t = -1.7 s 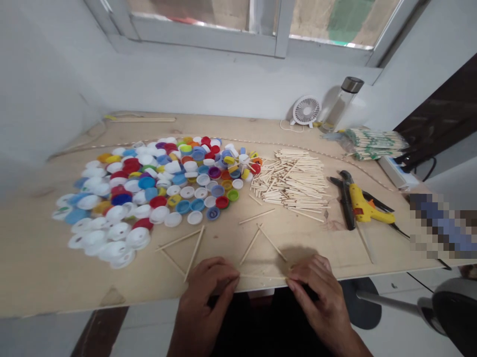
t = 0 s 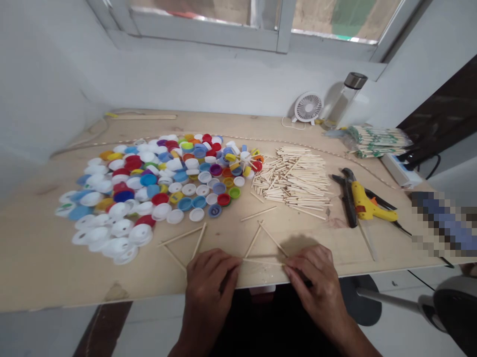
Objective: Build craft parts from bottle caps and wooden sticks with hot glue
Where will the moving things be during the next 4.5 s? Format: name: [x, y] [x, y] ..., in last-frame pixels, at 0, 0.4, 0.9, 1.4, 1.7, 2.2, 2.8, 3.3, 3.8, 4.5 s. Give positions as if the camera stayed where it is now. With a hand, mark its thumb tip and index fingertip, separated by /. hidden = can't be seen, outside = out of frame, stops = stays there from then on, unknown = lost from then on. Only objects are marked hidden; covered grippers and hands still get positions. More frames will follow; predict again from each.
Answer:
wooden stick triangle: [262, 248] [262, 247] [281, 250] [281, 253] [281, 252] [282, 253] [281, 253] [262, 246] stops
left hand: [234, 267]/[241, 265] [237, 268]/[243, 266] [279, 247]/[286, 249] [276, 251]/[287, 251] [275, 251]/[287, 253] [280, 254]/[287, 255] [280, 255]/[287, 256] [223, 286]/[235, 270] [229, 283]/[243, 266] [230, 283]/[243, 266]
right hand: [290, 266]/[286, 267] [291, 264]/[286, 265] [293, 262]/[288, 262] [291, 258]/[287, 258] [290, 256]/[285, 255] [292, 260]/[289, 259] [293, 257]/[289, 258] [296, 274]/[288, 263] [296, 274]/[285, 261] [294, 276]/[283, 265]

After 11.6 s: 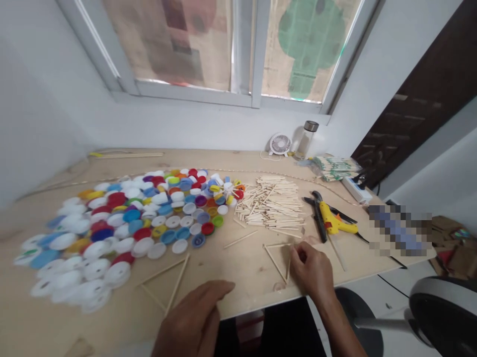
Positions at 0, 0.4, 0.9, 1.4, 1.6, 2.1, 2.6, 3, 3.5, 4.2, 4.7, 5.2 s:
wooden stick triangle: [281, 258] [280, 258] [276, 256] [275, 257] [275, 257] [275, 257] [275, 257] [275, 257] [275, 257] [275, 257] [275, 257] [256, 278]
wooden stick: [241, 239] [241, 239] [241, 239] [245, 239] [251, 234] [268, 250] [266, 259] [268, 262] [257, 261] [239, 260] [249, 262] [247, 264]
wooden stick: [288, 234] [288, 234] [288, 234] [288, 234] [288, 234] [288, 234] [288, 234] [288, 234] [283, 231] [267, 251] [248, 265] [247, 267]
left hand: [215, 304]/[233, 288] [231, 266]/[240, 258] [230, 247]/[236, 245] [229, 245]/[234, 248] [240, 241]/[244, 246] [250, 255]/[258, 256] [247, 261]/[251, 262] [249, 266]/[255, 266] [238, 271]/[241, 268] [238, 272]/[238, 271] [252, 274]/[253, 275] [253, 269]/[253, 269]
right hand: [294, 249]/[295, 261] [298, 258]/[288, 251] [289, 260]/[282, 261] [291, 239]/[289, 245] [289, 238]/[281, 234] [287, 248]/[284, 253] [285, 257]/[285, 267] [284, 258]/[285, 270] [291, 233]/[290, 238] [281, 259]/[278, 261] [260, 274]/[255, 273] [269, 269]/[263, 264]

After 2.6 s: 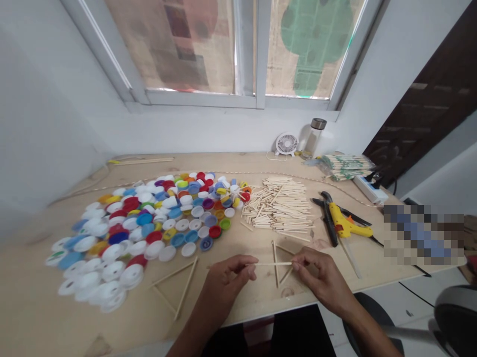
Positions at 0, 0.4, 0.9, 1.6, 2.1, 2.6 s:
wooden stick triangle: [282, 262] [282, 262] [282, 262] [282, 262] [282, 262] [264, 284]
wooden stick: [274, 264] [276, 266] [264, 265] [244, 264] [254, 267] [253, 268]
wooden stick: [294, 236] [294, 236] [291, 234] [272, 256] [252, 270] [252, 271]
left hand: [253, 266]/[258, 267] [256, 271]/[263, 271] [245, 276]/[248, 273] [244, 278]/[245, 277] [259, 280]/[260, 281] [260, 275]/[260, 275]
right hand: [294, 263]/[294, 273] [292, 264]/[294, 276] [300, 237]/[299, 242] [289, 265]/[286, 267] [268, 280]/[263, 279] [276, 275]/[270, 270]

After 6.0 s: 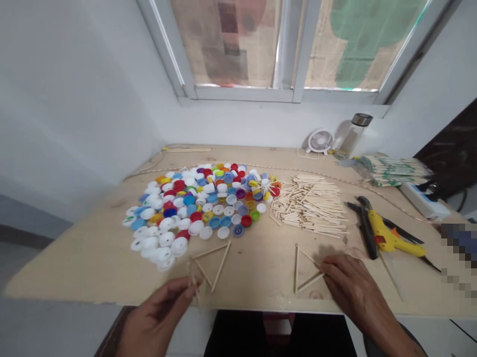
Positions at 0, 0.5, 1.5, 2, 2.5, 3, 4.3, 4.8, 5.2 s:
wooden stick triangle: [212, 264] [215, 264] [248, 265] stops
wooden stick: hidden [202, 262] [237, 257] [237, 257] [237, 257] [262, 287] [320, 272] [350, 278] [326, 278]
wooden stick: hidden [202, 264] [237, 259] [237, 259] [237, 259] [263, 289] [322, 276] [353, 281] [328, 282]
right hand: [329, 276]/[320, 272] [330, 268]/[320, 266] [333, 263]/[321, 265] [329, 264]/[318, 265] [327, 264]/[315, 262] [323, 279]/[312, 274] [327, 262]/[329, 273] [362, 270]/[363, 282] [336, 270]/[336, 281]

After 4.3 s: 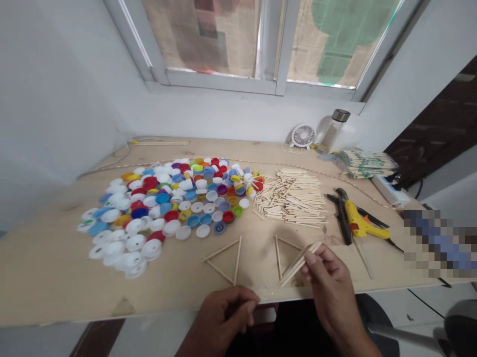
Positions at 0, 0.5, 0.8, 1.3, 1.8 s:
wooden stick: [300, 263] [327, 265] [305, 268] [281, 282] [277, 285]
wooden stick: [302, 266] [329, 268] [307, 271] [284, 284] [280, 287]
right hand: [306, 252]/[308, 263] [337, 257]/[338, 268] [314, 259]/[315, 270] [280, 281]/[279, 295] [280, 285]/[277, 297]

